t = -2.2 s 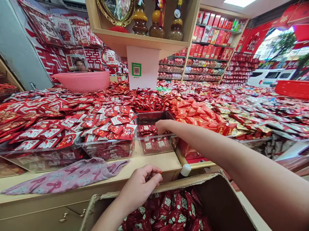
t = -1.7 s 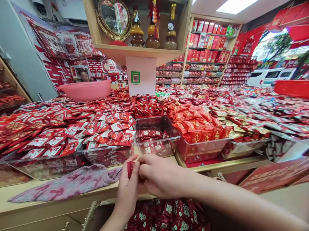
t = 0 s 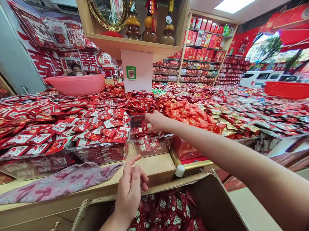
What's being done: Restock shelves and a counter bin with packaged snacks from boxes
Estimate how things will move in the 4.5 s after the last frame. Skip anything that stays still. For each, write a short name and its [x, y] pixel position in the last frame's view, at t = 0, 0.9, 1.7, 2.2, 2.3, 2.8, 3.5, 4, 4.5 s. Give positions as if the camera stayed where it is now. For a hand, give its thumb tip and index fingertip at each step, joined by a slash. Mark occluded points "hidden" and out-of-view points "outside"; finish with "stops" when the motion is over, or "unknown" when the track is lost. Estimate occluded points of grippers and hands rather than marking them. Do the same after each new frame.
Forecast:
left hand: [138, 166]/[141, 158] [147, 170]/[151, 168] [148, 172]/[153, 169] [149, 171]/[153, 167] [149, 172]/[154, 168] [150, 172]/[154, 170] [150, 172]/[154, 176] stops
right hand: [150, 132]/[147, 122] [155, 142]/[152, 139] [150, 151]/[154, 148] [152, 150]/[156, 146] [151, 152]/[156, 148] [158, 149]/[162, 145] [157, 143]/[156, 141] [148, 148]/[147, 145] [145, 142]/[144, 143]

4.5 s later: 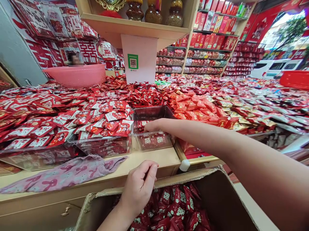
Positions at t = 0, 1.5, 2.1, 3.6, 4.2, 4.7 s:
red snack packet with white characters: hidden hidden [165, 179] [168, 184] [166, 179] [156, 171]
left hand: [155, 168]/[158, 172] [151, 161]/[153, 162] [161, 169]/[161, 173] [177, 191]/[155, 153] [172, 182]/[156, 151] [153, 162]/[155, 152]

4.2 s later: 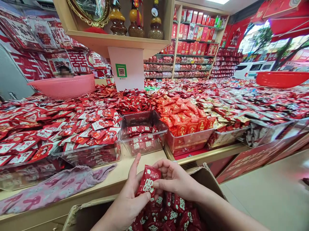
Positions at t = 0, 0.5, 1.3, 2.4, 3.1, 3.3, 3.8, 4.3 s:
red snack packet with white characters: [149, 183] [140, 176] [129, 169] [130, 172] [126, 167] [129, 127] [130, 134] [131, 135]
left hand: [154, 185]/[141, 156] [137, 168]/[140, 158] [119, 166]/[119, 154] [118, 166]/[119, 157] [115, 164]/[116, 156] [113, 163]/[117, 157] [119, 164]/[119, 160] [121, 163]/[123, 160]
right hand: [153, 187]/[152, 172] [148, 182]/[150, 170] [135, 157]/[138, 156] [147, 133]/[144, 131] [132, 176]/[133, 172] [137, 136]/[137, 132] [138, 140]/[136, 136] [138, 139]/[136, 137]

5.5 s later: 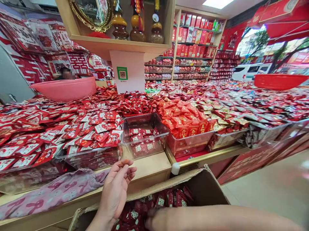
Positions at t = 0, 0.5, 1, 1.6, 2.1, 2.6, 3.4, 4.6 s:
red snack packet with white characters: hidden hidden [142, 175] [142, 173] [142, 126] [137, 137] stops
left hand: [129, 164]/[128, 161] [133, 166]/[132, 163] [136, 166]/[142, 168] [139, 168]/[142, 173] [136, 168]/[139, 167] [142, 172]/[145, 172] stops
right hand: outside outside [150, 167]/[153, 175] [149, 169]/[149, 171] [146, 125]/[150, 128] [139, 151]/[143, 147] [140, 147]/[147, 145] [146, 147]/[145, 142]

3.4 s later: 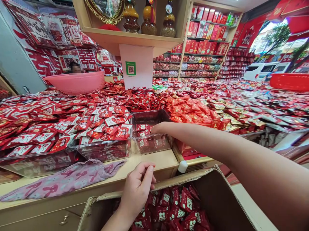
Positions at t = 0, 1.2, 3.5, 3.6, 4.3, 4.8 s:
left hand: [154, 167]/[156, 168] [154, 167]/[157, 168] [151, 163]/[152, 163] [152, 163]/[152, 163] [155, 163]/[155, 174] [153, 164]/[155, 170]

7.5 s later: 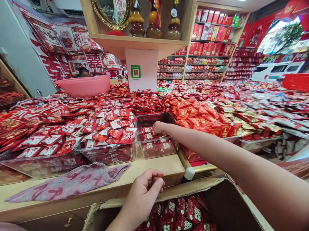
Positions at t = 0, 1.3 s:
right hand: [147, 128]/[149, 129] [144, 138]/[145, 133]

